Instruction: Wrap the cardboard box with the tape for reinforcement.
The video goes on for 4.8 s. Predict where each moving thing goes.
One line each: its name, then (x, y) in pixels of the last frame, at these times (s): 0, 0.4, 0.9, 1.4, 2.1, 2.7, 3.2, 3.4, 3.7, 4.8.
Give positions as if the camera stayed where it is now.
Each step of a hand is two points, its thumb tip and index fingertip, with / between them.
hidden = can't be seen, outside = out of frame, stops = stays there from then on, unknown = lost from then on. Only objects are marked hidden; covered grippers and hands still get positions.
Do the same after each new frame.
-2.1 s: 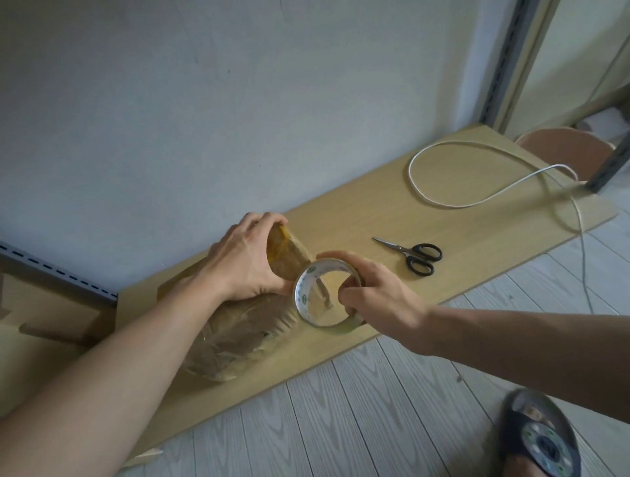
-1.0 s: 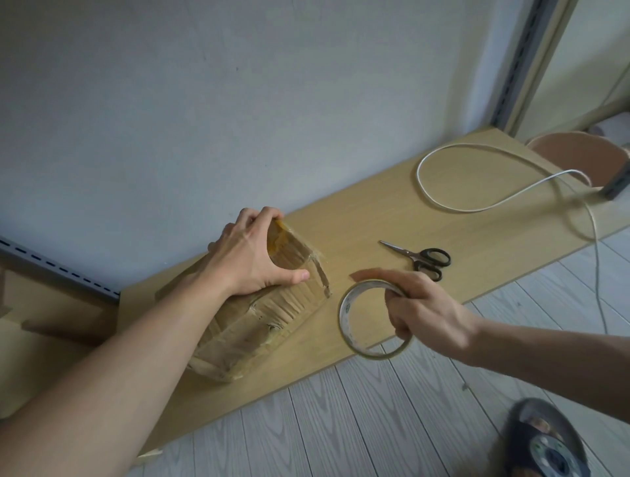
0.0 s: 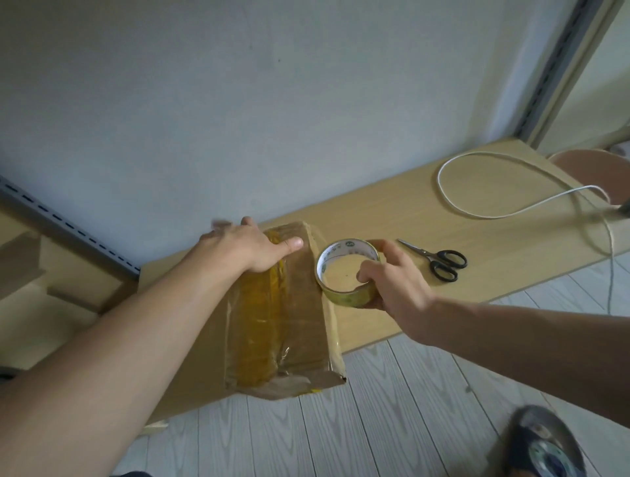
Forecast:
taped cardboard box: (281, 313) (278, 315) (285, 304) (287, 302) (289, 300) (280, 298) (281, 290) (279, 288) (278, 283) (290, 291)
roll of clear packing tape: (348, 272) (347, 273) (402, 372) (407, 367) (398, 386) (375, 329) (374, 286) (376, 283) (400, 313) (377, 293)
left hand: (296, 236)/(245, 211) (309, 231)/(316, 242) (274, 215)/(276, 225) (274, 214)/(276, 224) (277, 212)/(276, 223) (294, 280)/(292, 219) (322, 322)/(322, 224) (324, 320)/(320, 222) (326, 304)/(315, 212) (348, 270)/(300, 200)
right hand: (361, 276)/(351, 246) (364, 275)/(338, 253) (422, 363)/(376, 327) (427, 341)/(374, 298) (411, 356)/(365, 316) (397, 329)/(361, 299) (392, 289)/(362, 261) (391, 282)/(359, 254) (412, 304)/(366, 262) (394, 304)/(369, 257)

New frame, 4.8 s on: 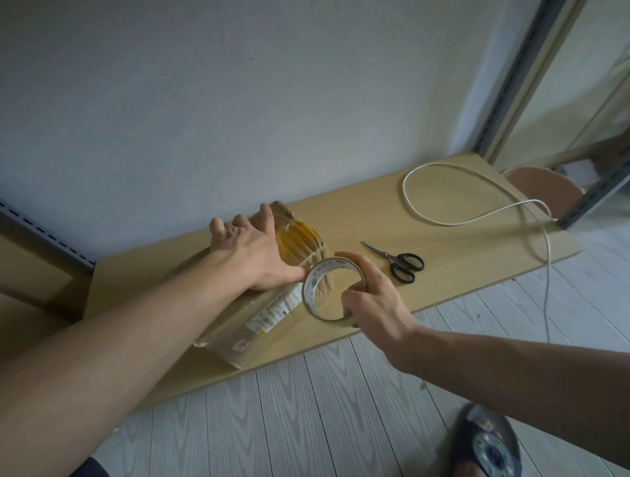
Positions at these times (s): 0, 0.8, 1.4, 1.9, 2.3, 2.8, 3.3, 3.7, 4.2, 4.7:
taped cardboard box: (251, 287) (245, 289) (238, 288) (228, 292) (223, 292) (219, 296) (231, 286) (248, 265) stops
roll of clear packing tape: (335, 290) (313, 245) (310, 314) (306, 374) (270, 387) (271, 403) (290, 353) (327, 293) (345, 281) (330, 336)
left hand: (310, 268)/(266, 198) (278, 212)/(270, 221) (259, 206)/(254, 214) (238, 208)/(228, 213) (238, 207)/(226, 208) (240, 351)/(270, 276) (281, 304)/(281, 251) (312, 248)/(316, 244) (313, 213)/(307, 224) (311, 210)/(307, 220)
right hand: (350, 302)/(329, 255) (322, 241)/(320, 242) (321, 316)/(316, 274) (321, 363)/(288, 317) (284, 380)/(261, 320) (286, 387)/(267, 327) (302, 350)/(288, 297) (332, 305)/(343, 278) (355, 282)/(345, 274) (347, 327)/(336, 277)

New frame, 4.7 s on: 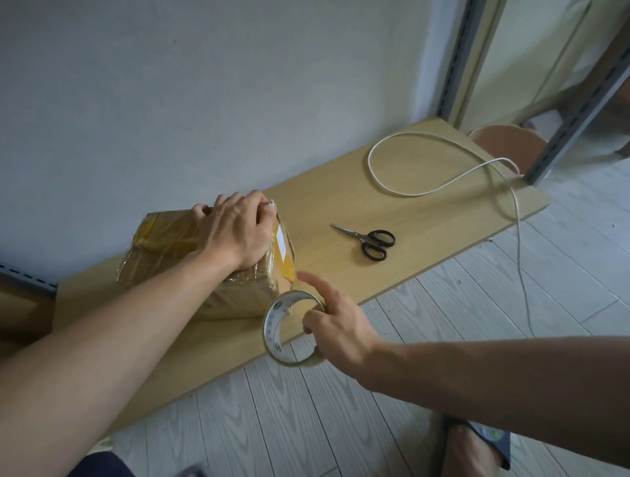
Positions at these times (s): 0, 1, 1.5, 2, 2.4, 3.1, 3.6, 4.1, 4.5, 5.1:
taped cardboard box: (209, 262) (209, 264) (208, 265) (207, 264) (208, 264) (203, 272) (201, 305) (210, 291) (220, 283) (229, 269)
roll of clear packing tape: (295, 329) (285, 362) (275, 369) (275, 368) (266, 369) (254, 371) (284, 297) (283, 266) (288, 261) (299, 376)
left hand: (265, 200)/(264, 210) (266, 200)/(264, 212) (266, 201)/(263, 213) (267, 201)/(263, 212) (268, 202)/(264, 212) (228, 292)/(222, 209) (244, 256)/(209, 196) (254, 241)/(249, 198) (253, 216)/(237, 185) (242, 200)/(223, 183)
right hand: (311, 316)/(296, 267) (309, 334)/(287, 277) (293, 342)/(281, 284) (297, 340)/(283, 281) (283, 344)/(274, 281) (268, 369)/(275, 281) (297, 298)/(275, 255) (294, 277)/(295, 252) (297, 258)/(296, 258) (286, 340)/(297, 355)

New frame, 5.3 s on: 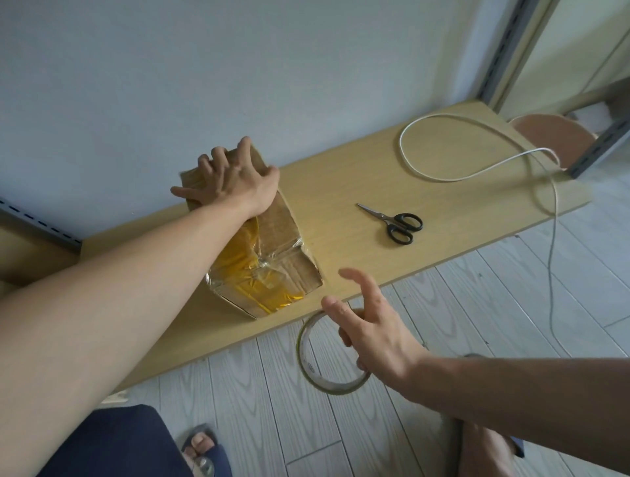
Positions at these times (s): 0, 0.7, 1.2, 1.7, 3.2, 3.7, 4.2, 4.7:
taped cardboard box: (253, 239) (236, 246) (232, 252) (231, 241) (231, 241) (231, 241) (219, 255) (217, 271)
roll of clear packing tape: (335, 351) (325, 318) (323, 314) (328, 266) (317, 348) (285, 356) (276, 330) (283, 317)
left hand: (273, 166)/(251, 146) (298, 238)/(291, 204) (270, 316)/(294, 205) (289, 266)/(284, 173) (292, 263)/(283, 171) (292, 265)/(281, 172) (301, 243)/(268, 164) (267, 247)/(258, 194)
right hand: (325, 295)/(331, 272) (326, 263)/(324, 235) (312, 269)/(310, 246) (347, 258)/(329, 235) (336, 331)/(315, 261) (307, 336)/(301, 259) (284, 337)/(297, 260) (297, 321)/(289, 264)

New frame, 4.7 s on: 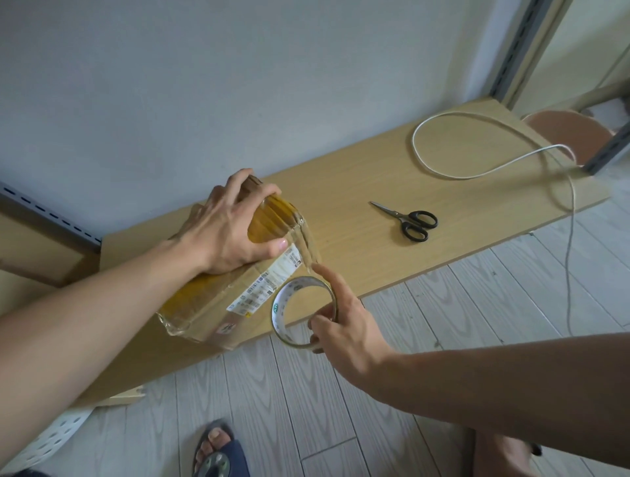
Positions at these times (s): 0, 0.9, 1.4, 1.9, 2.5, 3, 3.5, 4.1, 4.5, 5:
taped cardboard box: (238, 268) (242, 246) (245, 239) (246, 237) (248, 237) (248, 234) (250, 222) (250, 229) (245, 236) (246, 233)
roll of clear packing tape: (304, 312) (305, 346) (305, 304) (340, 290) (344, 304) (321, 297) (324, 305) (325, 303) (319, 299) (316, 339)
left hand: (287, 244)/(277, 193) (282, 214)/(282, 191) (281, 183)/(255, 182) (285, 273)/(308, 227) (289, 265)/(312, 219) (301, 248)/(311, 203) (315, 211)/(307, 184) (276, 296)/(309, 193) (288, 294)/(304, 187) (287, 284)/(304, 183)
right hand: (318, 316)/(309, 260) (327, 337)/(301, 274) (329, 298)/(304, 243) (365, 274)/(327, 237) (366, 283)/(330, 257) (340, 291)/(319, 245) (341, 298)/(324, 233) (347, 299)/(321, 240) (331, 301)/(319, 238) (332, 336)/(326, 255)

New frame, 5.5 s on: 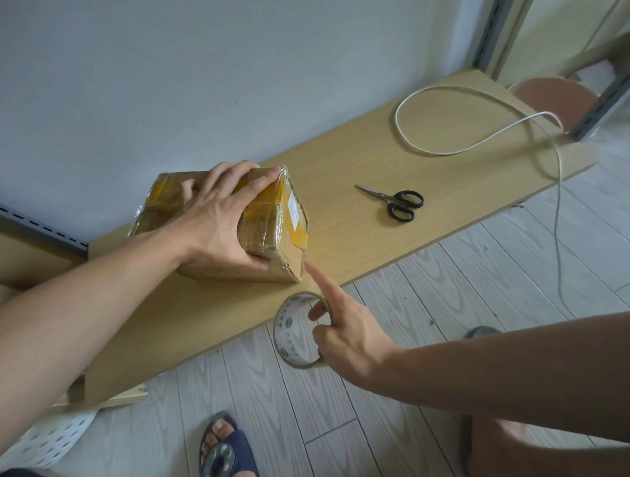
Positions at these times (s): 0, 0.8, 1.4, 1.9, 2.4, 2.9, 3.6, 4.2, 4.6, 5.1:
taped cardboard box: (222, 226) (220, 229) (224, 251) (238, 259) (252, 266) (254, 266) (242, 230) (243, 229) (244, 219) (241, 219)
roll of clear packing tape: (304, 329) (306, 313) (304, 293) (312, 248) (310, 206) (315, 213) (347, 251) (345, 257) (352, 251) (350, 265)
left hand: (271, 271)/(278, 165) (280, 261)/(270, 161) (281, 246)/(257, 154) (295, 204)/(261, 155) (273, 177)/(283, 157) (262, 169)/(268, 182) (217, 145)/(214, 153) (225, 143)/(217, 152) (300, 231)/(317, 196) (294, 223)/(316, 196)
right hand: (322, 324)/(305, 249) (326, 306)/(296, 258) (324, 288)/(296, 238) (320, 254)/(322, 223) (317, 204)/(331, 186) (336, 218)/(319, 186) (365, 243)/(330, 226) (370, 240)/(325, 218) (373, 236)/(333, 222) (376, 248)/(331, 238)

